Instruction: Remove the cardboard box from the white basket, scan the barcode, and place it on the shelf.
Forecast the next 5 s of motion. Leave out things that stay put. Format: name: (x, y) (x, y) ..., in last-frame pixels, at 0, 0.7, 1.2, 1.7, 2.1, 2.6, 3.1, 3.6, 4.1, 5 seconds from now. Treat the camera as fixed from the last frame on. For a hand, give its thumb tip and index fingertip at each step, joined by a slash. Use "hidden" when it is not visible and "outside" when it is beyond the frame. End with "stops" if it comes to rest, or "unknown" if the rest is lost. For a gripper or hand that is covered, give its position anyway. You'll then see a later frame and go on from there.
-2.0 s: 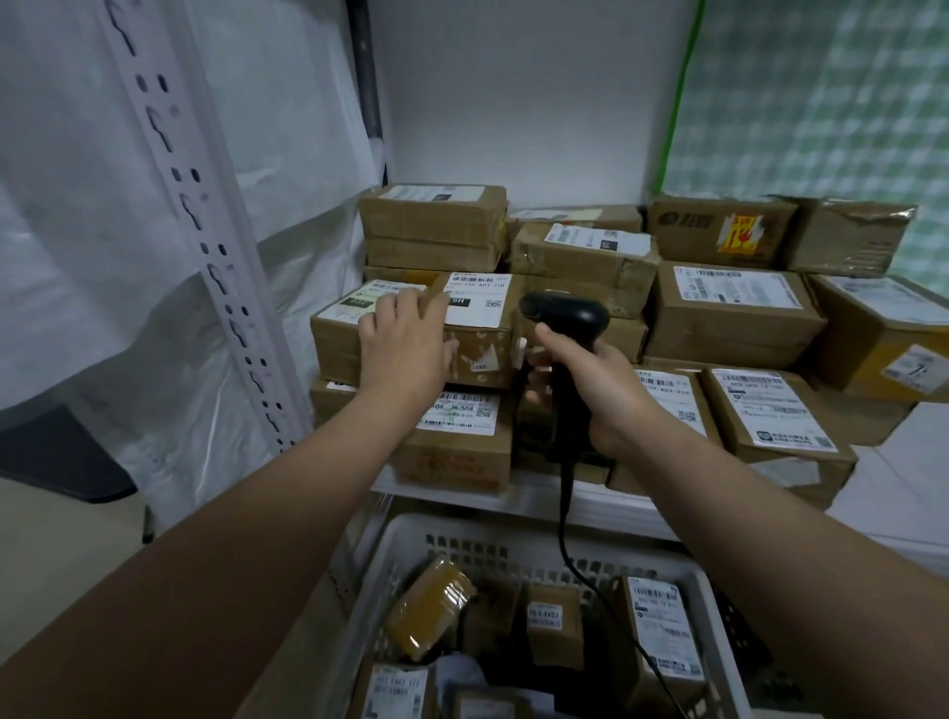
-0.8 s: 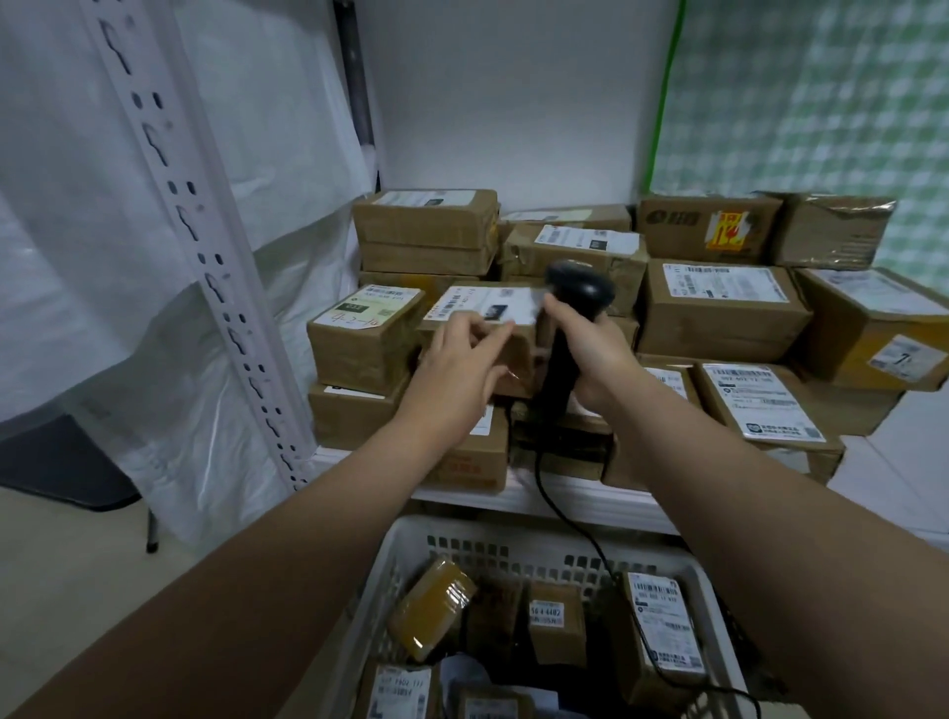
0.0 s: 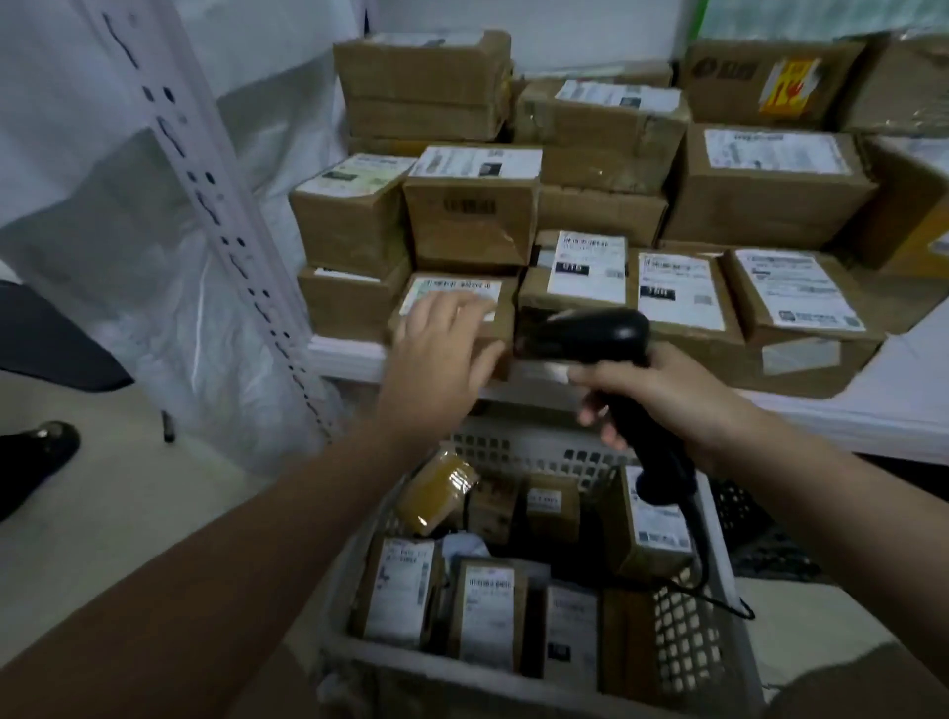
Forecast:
black corded barcode scanner: (620, 385) (539, 576) (544, 554) (613, 442) (641, 483) (627, 508) (616, 523) (623, 534) (622, 541) (620, 548)
cardboard box with white and orange 507 label: (399, 590) (405, 575) (446, 567) (519, 466) (512, 505) (461, 448) (479, 486) (473, 486) stops
left hand: (493, 341)/(484, 304) (443, 613)/(403, 544) (470, 576)/(414, 511) (509, 457)/(465, 377) (496, 504)/(468, 449) (424, 428)/(432, 412) (462, 482)/(468, 466) (468, 497)/(461, 468) (470, 507)/(460, 471) (475, 509)/(458, 483)
right hand: (568, 375)/(567, 374) (497, 559)/(501, 570) (501, 542)/(503, 546) (558, 453)/(550, 415) (591, 464)/(614, 492) (581, 497)/(590, 516) (565, 505)/(574, 525) (572, 504)/(583, 531) (569, 510)/(585, 541) (564, 519)/(575, 533)

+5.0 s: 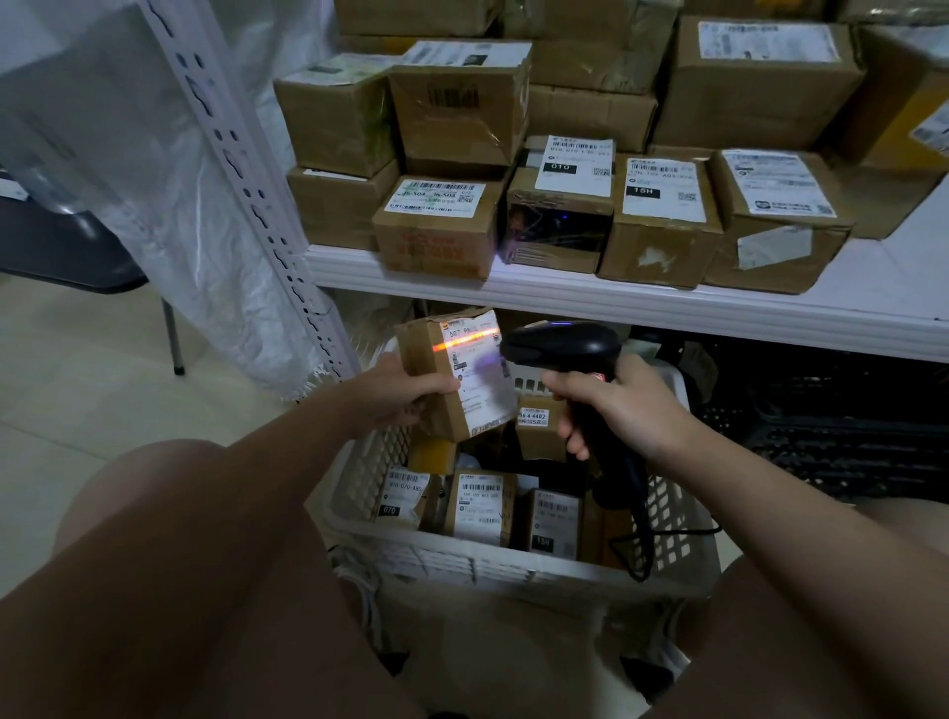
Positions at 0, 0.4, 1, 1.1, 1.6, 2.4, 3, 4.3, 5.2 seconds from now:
black corded barcode scanner: (590, 397) (643, 315) (678, 181) (680, 178) (684, 225) (552, 416) (537, 406) (586, 354) (591, 401)
cardboard box with white and orange 507 label: (458, 374) (513, 259) (587, 130) (586, 129) (584, 111) (570, 121) stops
small box wrapped in yellow tape: (432, 454) (432, 454) (432, 454) (432, 454) (432, 454) (441, 428) (461, 432) (515, 429) (437, 381)
left hand: (464, 386)/(450, 371) (469, 268)/(453, 241) (569, 146)/(566, 84) (575, 150)/(582, 93) (573, 148)/(588, 80) (459, 414)/(433, 369) (453, 399)/(442, 384) (504, 442)/(503, 394) (455, 392)/(445, 381)
right hand: (541, 375)/(550, 388) (599, 301)/(596, 264) (661, 139)/(643, 135) (666, 132)/(647, 131) (653, 195)/(639, 205) (523, 410)/(524, 420) (504, 399)/(507, 408) (541, 363)/(548, 346) (548, 381)/(558, 398)

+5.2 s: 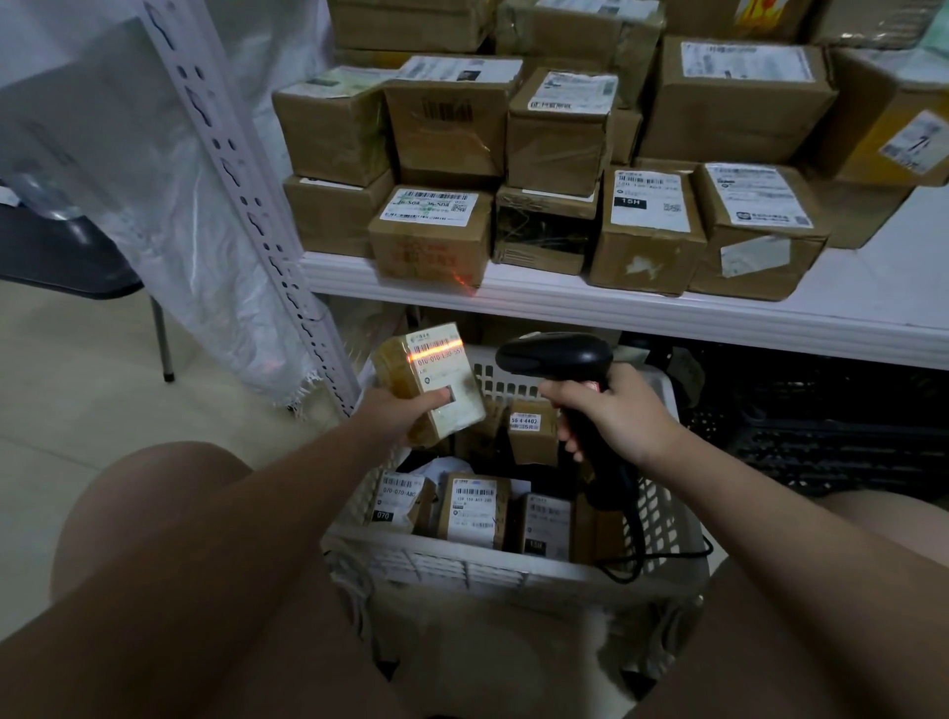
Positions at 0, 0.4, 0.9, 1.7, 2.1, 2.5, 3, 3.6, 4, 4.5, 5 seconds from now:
black corded barcode scanner: (581, 403) (581, 404) (620, 333) (761, 218) (776, 252) (750, 395) (740, 431) (664, 449) (609, 414) (586, 410) (579, 439)
small box wrapped in yellow tape: (430, 385) (430, 387) (531, 291) (675, 160) (668, 143) (660, 168) stops
tall taped cardboard box with white 502 label: (621, 434) (621, 434) (621, 434) (621, 434) (621, 434) (621, 434) (617, 422) (573, 431) (528, 392) (461, 399) (442, 403)
left hand: (448, 396)/(438, 385) (450, 400)/(438, 389) (523, 310)/(504, 293) (655, 211)/(673, 154) (667, 190)/(682, 135) (612, 417)/(610, 396) (653, 445)/(607, 419) (600, 450)/(528, 414) (521, 397)/(500, 388) (464, 414)/(412, 369) (464, 408)/(387, 370)
right hand: (540, 385)/(550, 401) (540, 383)/(545, 394) (571, 333)/(591, 290) (748, 177)/(743, 176) (750, 216)/(735, 232) (711, 376)/(713, 391) (700, 413)/(708, 428) (626, 422)/(629, 427) (559, 404)/(557, 388) (539, 400)/(548, 404) (536, 407)/(542, 424)

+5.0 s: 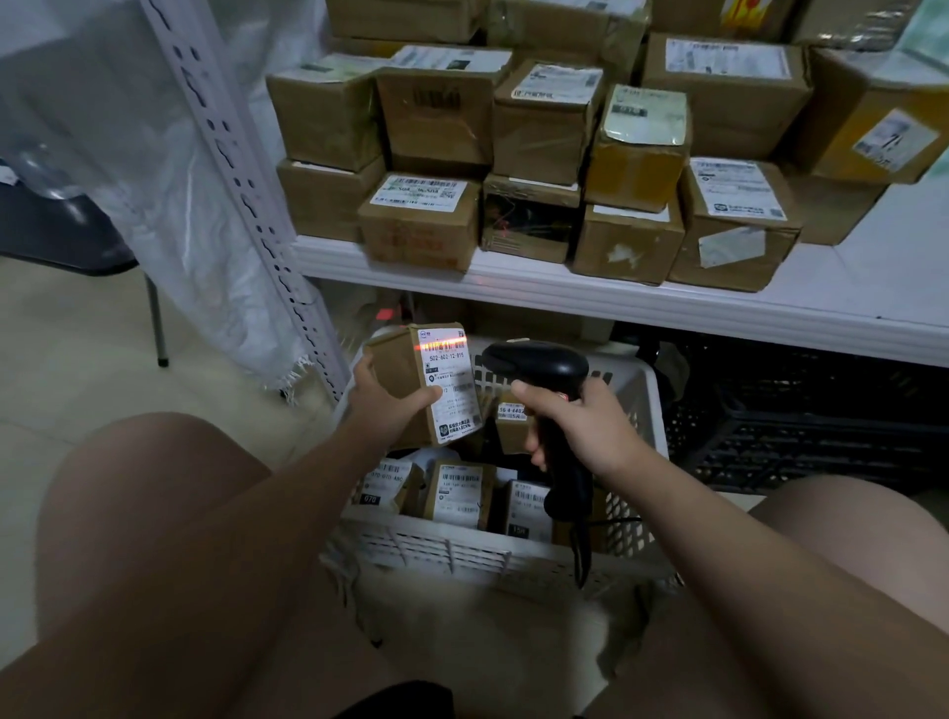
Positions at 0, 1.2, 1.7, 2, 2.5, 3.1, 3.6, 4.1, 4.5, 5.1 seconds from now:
black corded barcode scanner: (553, 415) (656, 315) (947, 54) (869, 110) (814, 226) (575, 435) (569, 447) (564, 409) (633, 365) (627, 386)
tall taped cardboard box with white 502 label: (427, 385) (537, 261) (812, 54) (752, 118) (748, 125) stops
wide cardboard box with white label and marker writing: (458, 494) (458, 494) (458, 494) (458, 494) (458, 494) (458, 494) (470, 499) (499, 422) (538, 365) (492, 372)
left hand: (446, 388)/(374, 353) (513, 256)/(485, 237) (808, 131)/outside (744, 113)/(739, 59) (688, 199)/(682, 149) (480, 473)/(457, 446) (499, 489)/(455, 446) (509, 395)/(443, 389) (497, 359)/(507, 361) (492, 394)/(482, 369)
right hand: (513, 384)/(518, 401) (594, 337)/(619, 290) (864, 38)/outside (812, 87)/(831, 72) (756, 219)/(765, 222) (540, 435)/(542, 439) (538, 446)/(541, 451) (520, 429)/(527, 400) (582, 372)/(584, 349) (592, 389)/(595, 384)

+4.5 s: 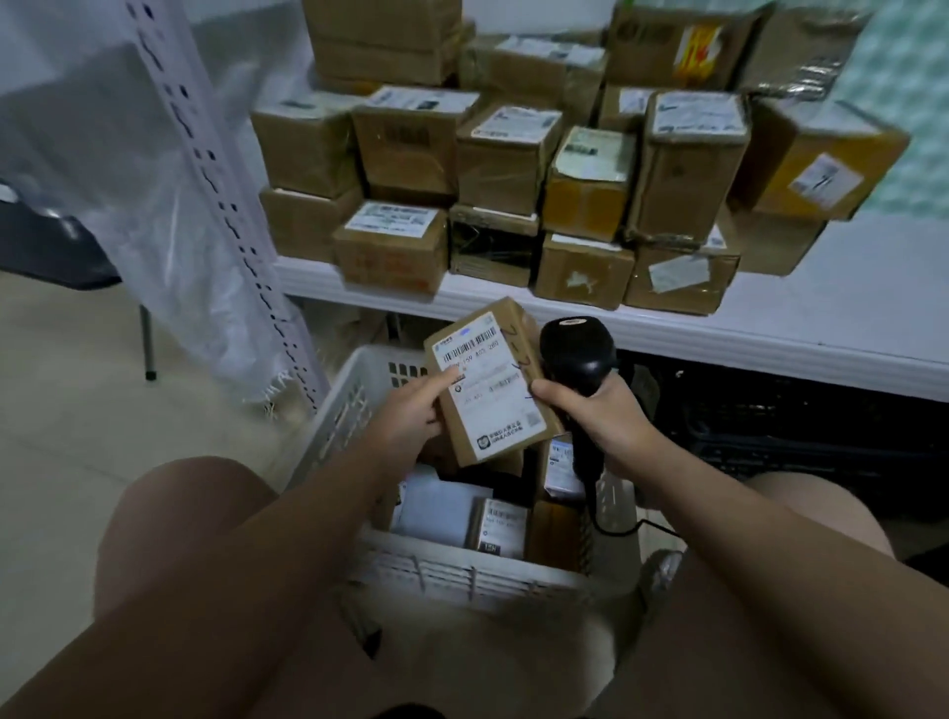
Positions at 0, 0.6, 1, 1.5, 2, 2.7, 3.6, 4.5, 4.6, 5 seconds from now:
black corded barcode scanner: (581, 383) (578, 403) (553, 420) (555, 422) (553, 420) (627, 150) outside outside outside (661, 299)
wide cardboard box with white label and marker writing: (492, 381) (456, 389) (444, 403) (436, 406) (458, 401) (466, 175) (696, 12) (657, 78) (661, 72) (666, 68)
left hand: (456, 374)/(467, 377) (455, 409)/(448, 385) (450, 420)/(436, 396) (447, 420)/(427, 398) (449, 424)/(446, 396) (441, 165)/(353, 109) outside outside outside (499, 311)/(501, 300)
right hand: (532, 388)/(538, 367) (545, 405)/(549, 400) (519, 416)/(522, 418) (520, 413)/(526, 418) (526, 425)/(527, 423) (569, 122)/(565, 105) outside outside outside (612, 306)/(644, 321)

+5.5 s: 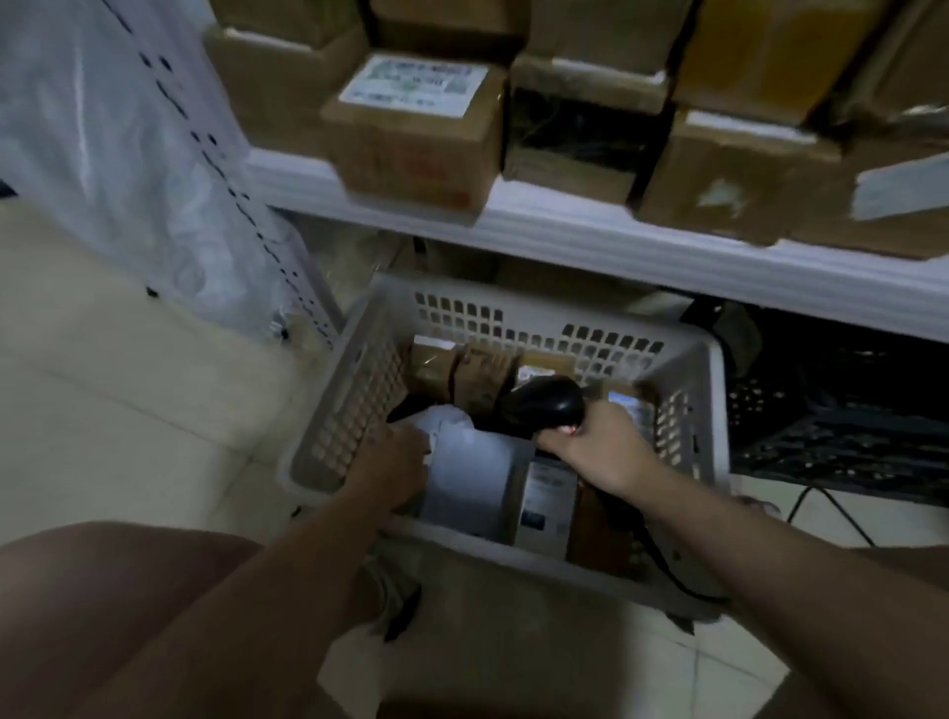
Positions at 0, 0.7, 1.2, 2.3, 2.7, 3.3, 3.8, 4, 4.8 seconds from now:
black corded barcode scanner: (571, 433) (527, 438) (602, 372) (727, 412) (750, 417) (745, 411) outside outside outside
small cardboard box with 070 label: (415, 467) (421, 444) (507, 386) (524, 363) (514, 364) (518, 364) outside hidden outside
left hand: (427, 450)/(415, 434) (442, 440)/(411, 392) (514, 343)/(458, 318) (530, 378)/(483, 343) (526, 378)/(486, 345) (525, 378)/(486, 343) (917, 385)/(777, 248) outside outside
right hand: (539, 437)/(558, 457) (499, 437)/(510, 441) (542, 399)/(553, 356) (650, 381)/(657, 382) (674, 378)/(702, 400) (674, 372)/(678, 377) outside outside outside

